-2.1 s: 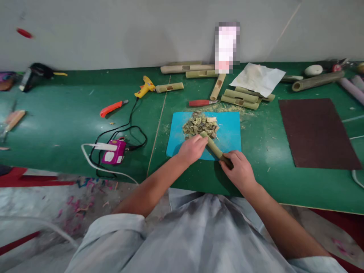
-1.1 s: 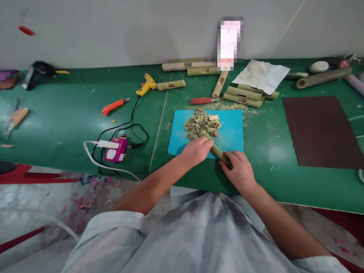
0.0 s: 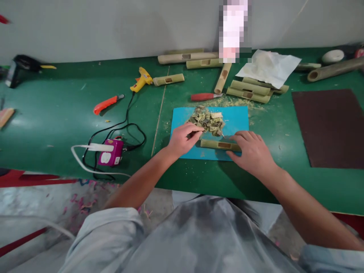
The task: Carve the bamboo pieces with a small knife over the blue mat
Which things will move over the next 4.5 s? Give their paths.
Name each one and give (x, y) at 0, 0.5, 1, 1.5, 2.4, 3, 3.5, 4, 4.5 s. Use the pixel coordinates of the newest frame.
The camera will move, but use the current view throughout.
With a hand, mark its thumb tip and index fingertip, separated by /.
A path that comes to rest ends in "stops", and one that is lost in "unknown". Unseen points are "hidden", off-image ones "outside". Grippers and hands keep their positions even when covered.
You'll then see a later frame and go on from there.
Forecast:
green bamboo tube with a cut-out slot: (225, 146) (224, 147) (222, 148) (222, 147) (222, 147) (219, 145) (215, 145) stops
small thin carving knife: (193, 133) (190, 140) (187, 143) (188, 146) (189, 146) (188, 146) (186, 149) (187, 149) (188, 147)
left hand: (186, 132)/(188, 131) (185, 139)/(188, 140) (182, 142)/(185, 143) (183, 145)/(186, 145) (184, 148)/(185, 148) (185, 148)/(185, 150) stops
right hand: (213, 150)/(213, 140) (195, 149)/(196, 142) (198, 150)/(195, 145) (195, 150)/(195, 145) (196, 150)/(196, 145) (195, 150)/(195, 148) stops

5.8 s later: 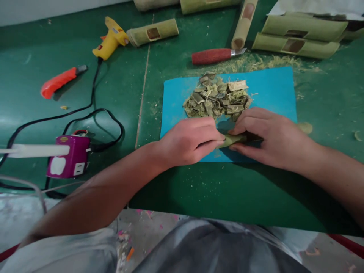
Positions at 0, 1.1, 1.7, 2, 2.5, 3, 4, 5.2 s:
green bamboo tube with a cut-out slot: (264, 135) (264, 138) (262, 136) (262, 136) (263, 138) (264, 144) (266, 141) (270, 142)
small thin carving knife: (208, 142) (201, 146) (202, 136) (199, 132) (200, 139) (200, 141) (205, 150) (204, 151)
left hand: (203, 143)/(204, 146) (200, 144)/(202, 149) (202, 137)/(202, 141) (196, 135)/(200, 134) (197, 138)/(201, 137) (197, 141)/(201, 139) (199, 148)/(206, 146) (198, 150)/(203, 146)
right hand: (217, 146)/(218, 142) (216, 145)/(216, 142) (216, 144)/(214, 141) (216, 144)/(214, 141) (219, 148)/(216, 144) (218, 155)/(215, 150) (216, 150)/(217, 146) (217, 151)/(213, 140)

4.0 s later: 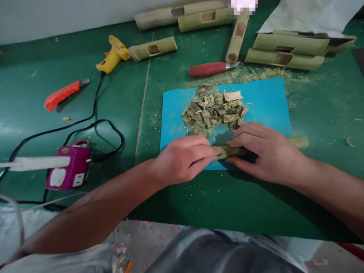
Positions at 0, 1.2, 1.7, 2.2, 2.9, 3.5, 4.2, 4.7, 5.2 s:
small thin carving knife: (204, 158) (202, 159) (198, 150) (204, 159) (201, 153) (207, 149) (201, 150) (208, 145) (201, 146)
left hand: (198, 155)/(204, 153) (196, 158)/(201, 154) (194, 149)/(197, 146) (196, 158)/(203, 155) (200, 153)/(207, 151) (202, 152)/(206, 152) (202, 151)/(206, 151) (202, 149)/(202, 153) (203, 148)/(204, 151)

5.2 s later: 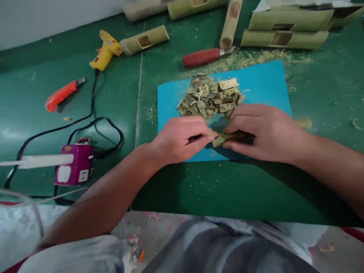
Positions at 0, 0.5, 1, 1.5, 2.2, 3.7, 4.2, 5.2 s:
small thin carving knife: (200, 136) (204, 139) (207, 137) (202, 145) (199, 129) (201, 140) (201, 138) (201, 149)
left hand: (202, 137)/(203, 141) (201, 139)/(204, 142) (201, 139)/(203, 142) (200, 141)/(203, 141) (195, 130)/(198, 130) (195, 140)/(200, 136) (194, 138)/(199, 133) (195, 146)/(202, 144)
right hand: (212, 142)/(216, 141) (212, 143)/(216, 141) (212, 142)/(215, 140) (212, 142)/(214, 140) (217, 141)/(214, 136) (220, 140)/(219, 134) (220, 138)/(211, 127) (217, 144)/(218, 140)

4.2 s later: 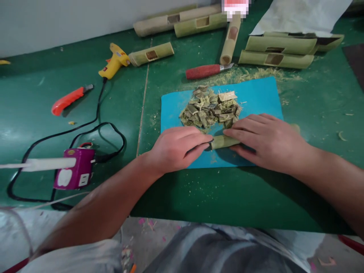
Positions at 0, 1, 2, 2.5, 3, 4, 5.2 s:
green bamboo tube with a cut-out slot: (255, 137) (256, 142) (255, 143) (266, 139) (284, 137) (268, 125) (244, 127)
small thin carving knife: (198, 146) (198, 156) (200, 158) (209, 155) (202, 151) (208, 125) (159, 94)
left hand: (192, 146)/(196, 141) (192, 154)/(199, 151) (197, 152)/(201, 152) (201, 157)/(206, 150) (189, 148)/(198, 145) (197, 121)/(203, 118) (144, 93)/(147, 91)
right hand: (216, 147)/(208, 136) (213, 152)/(214, 148) (215, 152)/(214, 148) (235, 147)/(233, 132) (263, 147)/(271, 148) (237, 130)/(245, 130) (212, 134)/(222, 132)

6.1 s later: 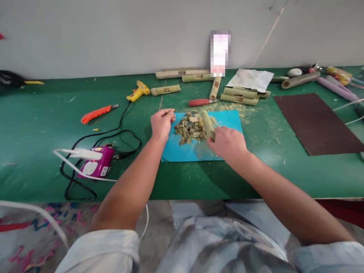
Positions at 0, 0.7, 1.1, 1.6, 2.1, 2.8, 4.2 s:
green bamboo tube with a cut-out slot: (212, 133) (210, 132) (216, 128) (214, 131) (223, 127) (229, 128) (231, 129)
small thin carving knife: (167, 114) (167, 114) (168, 114) (167, 113) (167, 113) (168, 113) (209, 114)
blue mat: (203, 136) (203, 136) (203, 136) (203, 136) (203, 136) (202, 136) (200, 142)
pile of bamboo chips: (191, 127) (190, 127) (190, 127) (188, 128) (187, 128) (186, 128) (187, 135)
left hand: (158, 113)/(159, 112) (159, 113)/(160, 111) (159, 113)/(160, 111) (159, 113)/(160, 111) (159, 113)/(160, 111) (159, 112)/(161, 111) (196, 122)/(197, 126)
right hand: (195, 137)/(200, 138) (192, 137)/(198, 137) (198, 132)/(203, 133) (197, 136)/(201, 136) (206, 131)/(212, 133) (213, 133)/(219, 139) (217, 133)/(220, 137)

